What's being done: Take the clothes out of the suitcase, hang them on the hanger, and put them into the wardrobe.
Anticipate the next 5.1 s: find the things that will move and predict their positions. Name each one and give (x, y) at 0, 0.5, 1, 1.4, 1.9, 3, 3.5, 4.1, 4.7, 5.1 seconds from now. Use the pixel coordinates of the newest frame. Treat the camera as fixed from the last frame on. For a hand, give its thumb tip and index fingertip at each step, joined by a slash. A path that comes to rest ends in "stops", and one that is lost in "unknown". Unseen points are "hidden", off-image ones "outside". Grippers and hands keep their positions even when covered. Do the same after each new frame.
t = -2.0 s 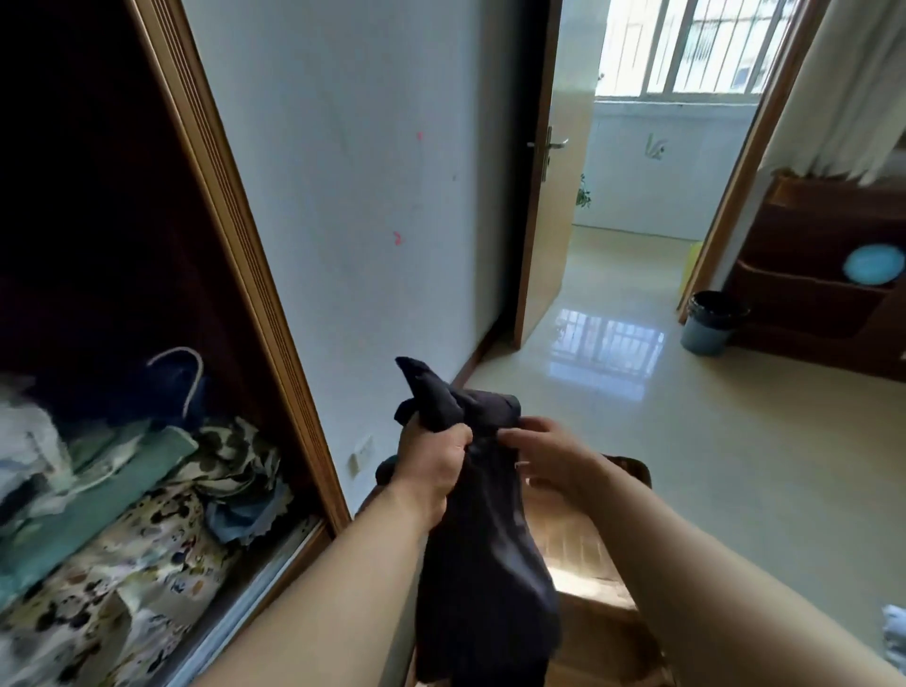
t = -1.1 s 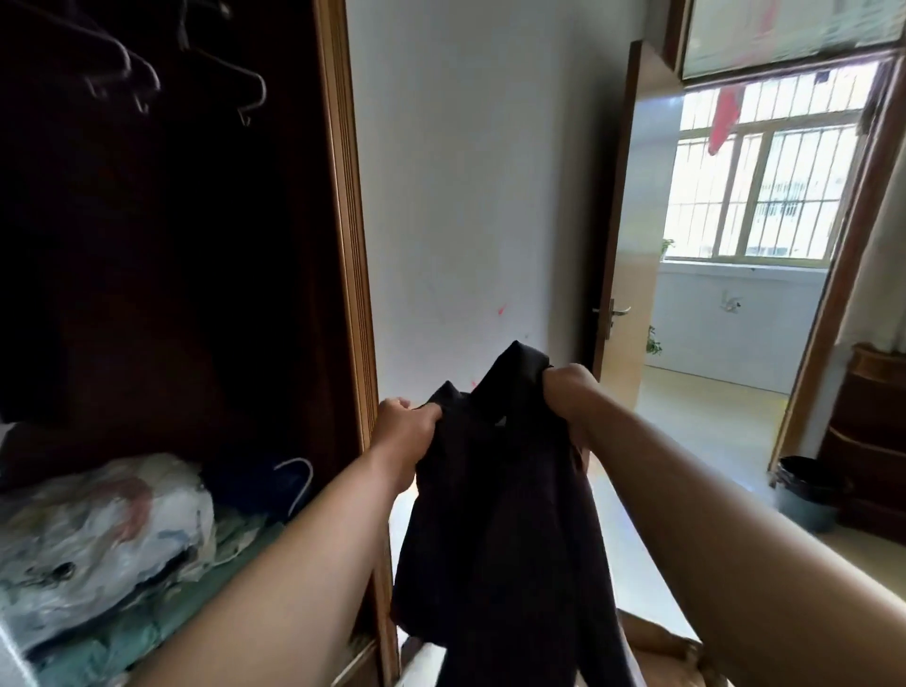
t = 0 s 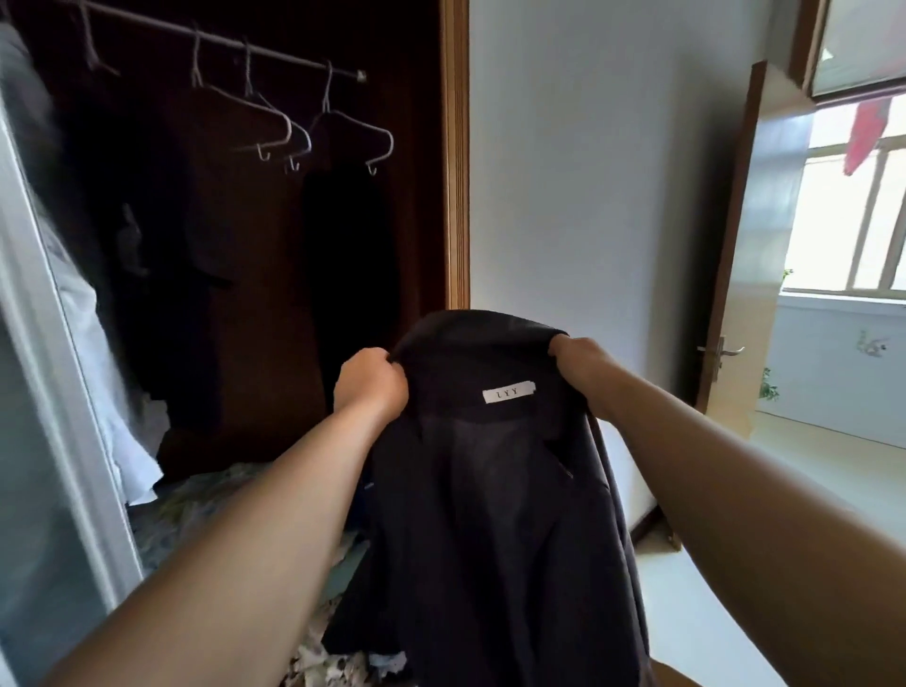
dark short-sleeved blazer: (495, 517) (355, 401) (310, 366) (325, 328) (298, 284) (276, 286) (284, 337) (357, 367) (388, 408) (376, 426)
lavender hanger: (266, 128) (266, 128) (266, 128) (266, 128) (266, 128) (277, 115) (330, 190) (366, 225) (442, 267) (461, 298)
left hand: (389, 359)/(392, 370) (310, 269)/(306, 282) (303, 273)/(290, 276) (281, 203)/(278, 223) (278, 177)/(279, 202) (258, 184)/(250, 203) (285, 238)/(291, 245) (369, 247)/(373, 260) (422, 297)/(421, 310) (385, 336)/(398, 328)
right hand: (551, 345)/(540, 360) (407, 250)/(410, 271) (377, 229)/(378, 247) (357, 211)/(355, 224) (316, 135)/(308, 137) (273, 111)/(273, 111) (331, 181)/(322, 181) (390, 237)/(383, 237) (466, 228)/(451, 244) (476, 282)/(493, 263)

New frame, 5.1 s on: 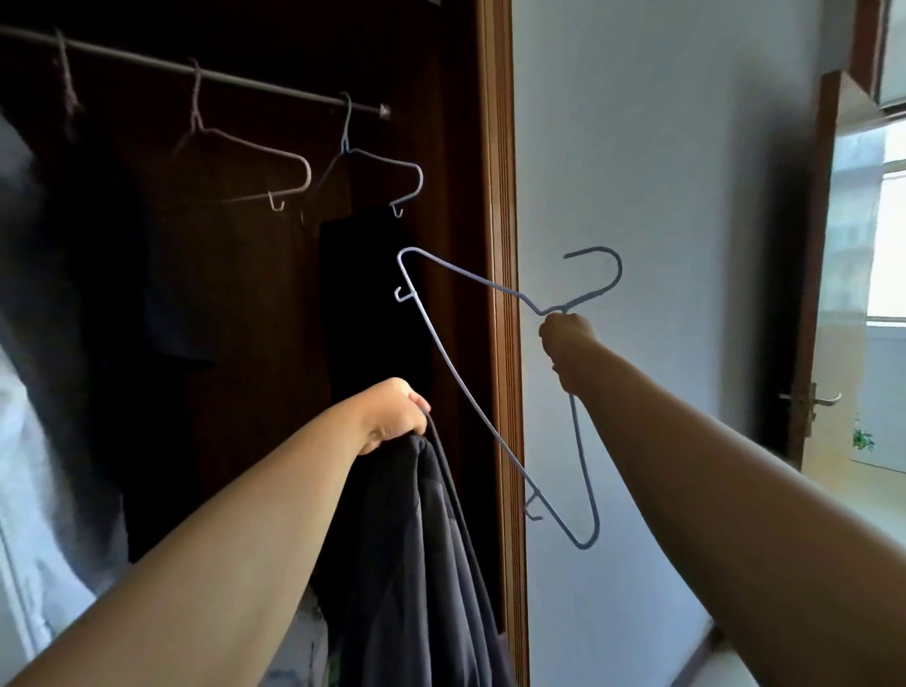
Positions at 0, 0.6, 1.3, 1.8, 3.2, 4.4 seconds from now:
dark short-sleeved blazer: (403, 567) (353, 537) (352, 561) (398, 541) (413, 516) (341, 530)
lavender hanger: (510, 361) (533, 418) (527, 412) (501, 430) (478, 321) (389, 355)
left hand: (415, 428)/(432, 414) (337, 354)/(329, 368) (316, 349)/(307, 373) (436, 334)/(433, 357) (421, 284)/(422, 291) (337, 290)/(306, 334)
right hand: (537, 348)/(557, 319) (565, 359)/(564, 368) (539, 337)/(546, 362) (492, 346)/(507, 385) (486, 423)/(467, 418) (503, 433)/(486, 438)

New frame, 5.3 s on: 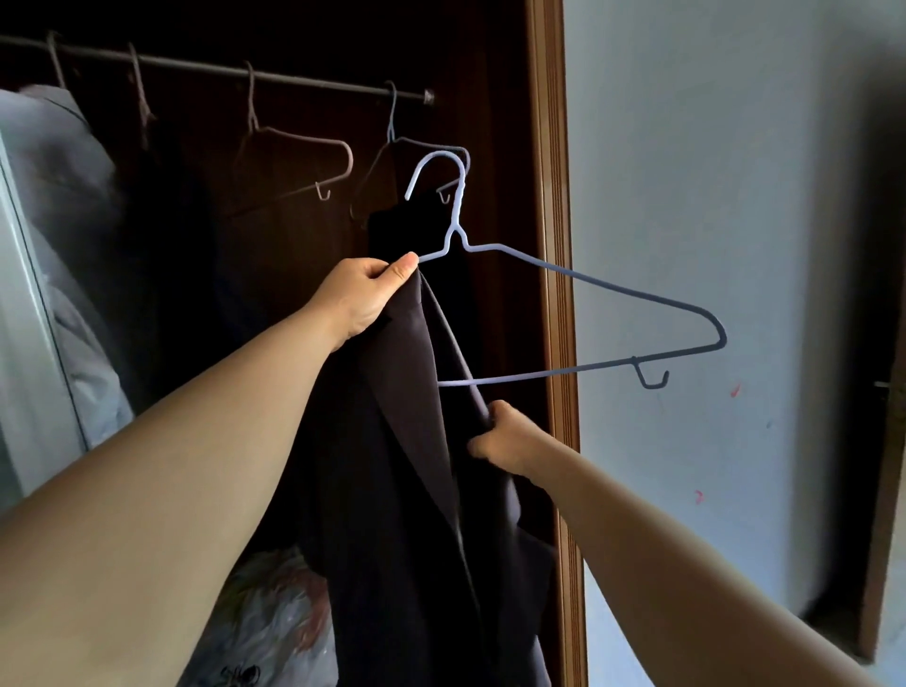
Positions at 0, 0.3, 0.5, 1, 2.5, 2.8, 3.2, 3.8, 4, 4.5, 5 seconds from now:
dark short-sleeved blazer: (418, 496) (433, 505) (446, 510) (464, 515) (483, 424) (450, 361) (412, 292) (395, 264) (388, 279) (378, 299) (392, 298)
lavender hanger: (474, 312) (460, 325) (446, 362) (436, 372) (446, 271) (413, 229) (372, 170) (348, 146) (345, 167) stops
left hand: (415, 252)/(398, 292) (408, 263)/(382, 313) (403, 283)/(357, 322) (401, 297)/(362, 320) (411, 303)/(353, 271) (365, 287)/(355, 284) (347, 233)/(340, 228) (331, 216)/(326, 212) (332, 232)/(326, 228) (349, 290)/(347, 287) (336, 300)/(337, 286)
right hand: (466, 450)/(475, 421) (534, 421)/(521, 425) (553, 390)/(546, 401) (567, 396)/(568, 389) (514, 225)/(514, 228) (471, 183)/(475, 187) (422, 127)/(429, 137) (393, 104)/(395, 112) (390, 129)/(397, 133) (372, 217)/(384, 187) (374, 310)/(383, 293)

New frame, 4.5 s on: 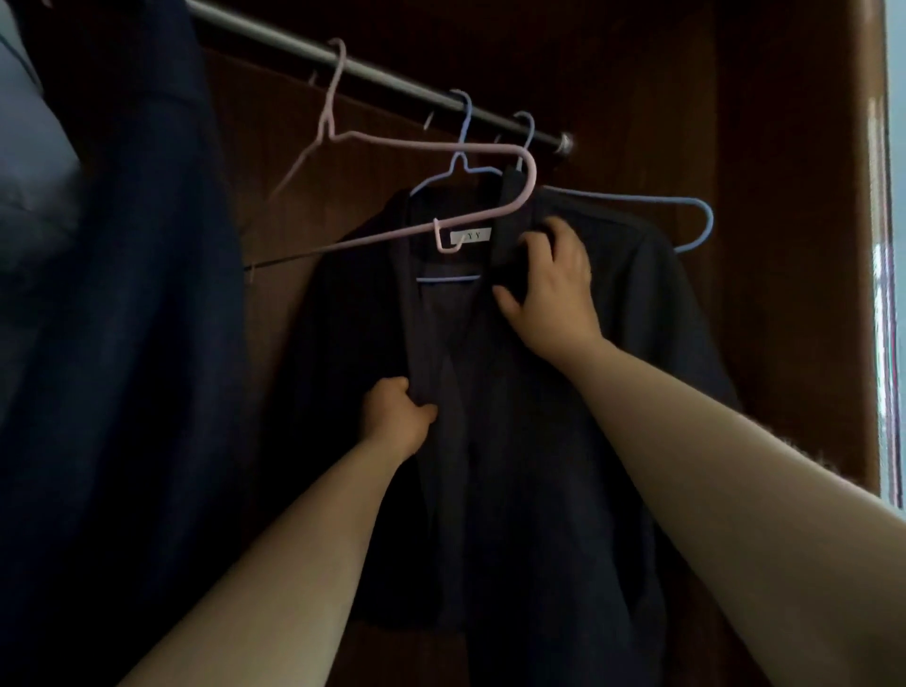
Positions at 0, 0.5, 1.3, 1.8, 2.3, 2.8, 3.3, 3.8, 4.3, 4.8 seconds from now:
dark short-sleeved blazer: (488, 425) (510, 425) (506, 406) (520, 397) (523, 392) (523, 392) (527, 393) (520, 393) (518, 391) (510, 395)
left hand: (436, 403)/(435, 398) (416, 420)/(417, 394) (454, 435)/(447, 447) (447, 430)/(454, 427) (455, 414)/(459, 412) (464, 418)/(465, 417) (469, 412)/(469, 412) (465, 415)/(462, 411) (468, 427)/(475, 427) (467, 483)/(479, 490)
right hand: (498, 290)/(524, 245) (476, 442)/(489, 411) (481, 425)/(487, 433) (473, 425)/(475, 423) (478, 420)/(485, 415) (476, 415)/(478, 419) (487, 407)/(488, 416) (482, 414)/(483, 415) (489, 431)/(484, 423) (517, 473)/(498, 464)

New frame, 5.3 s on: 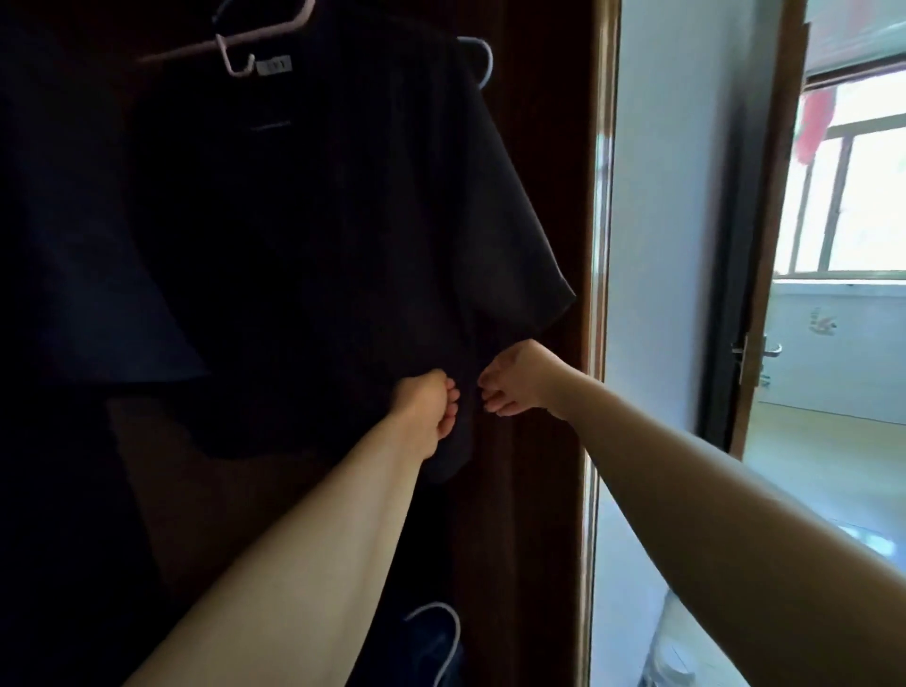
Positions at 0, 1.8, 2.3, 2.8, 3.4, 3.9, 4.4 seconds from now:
left hand: (442, 377)/(456, 382) outside unknown
right hand: (490, 385)/(485, 386) outside outside outside outside outside outside

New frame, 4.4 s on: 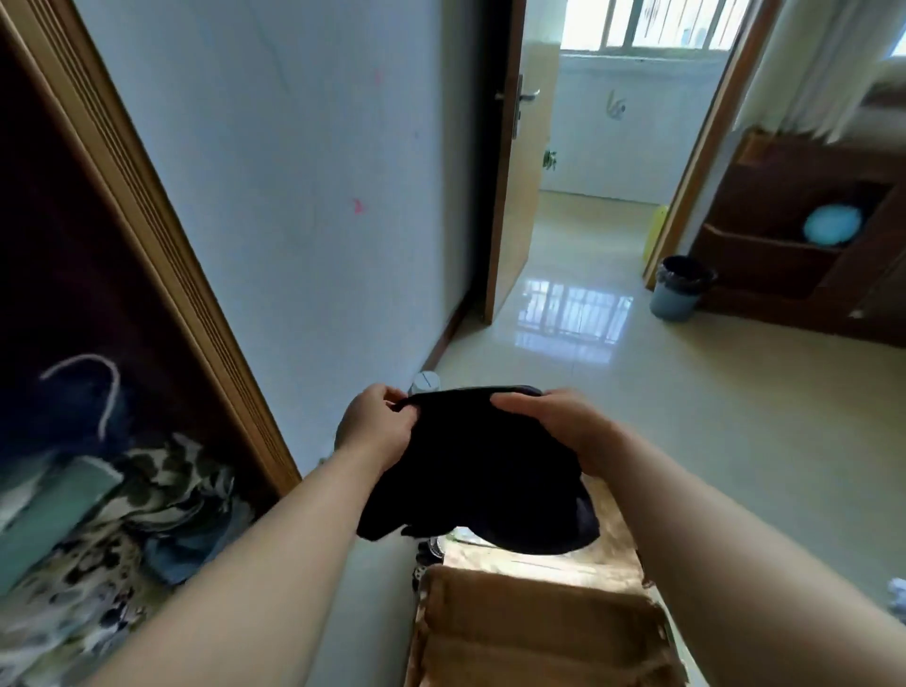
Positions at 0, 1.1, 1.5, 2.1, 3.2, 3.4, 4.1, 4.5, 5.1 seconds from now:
black T-shirt: (481, 465) (516, 227) outside outside outside outside outside outside hidden
left hand: (418, 404)/(408, 397) outside outside unknown
right hand: (486, 402)/(499, 421) outside outside unknown

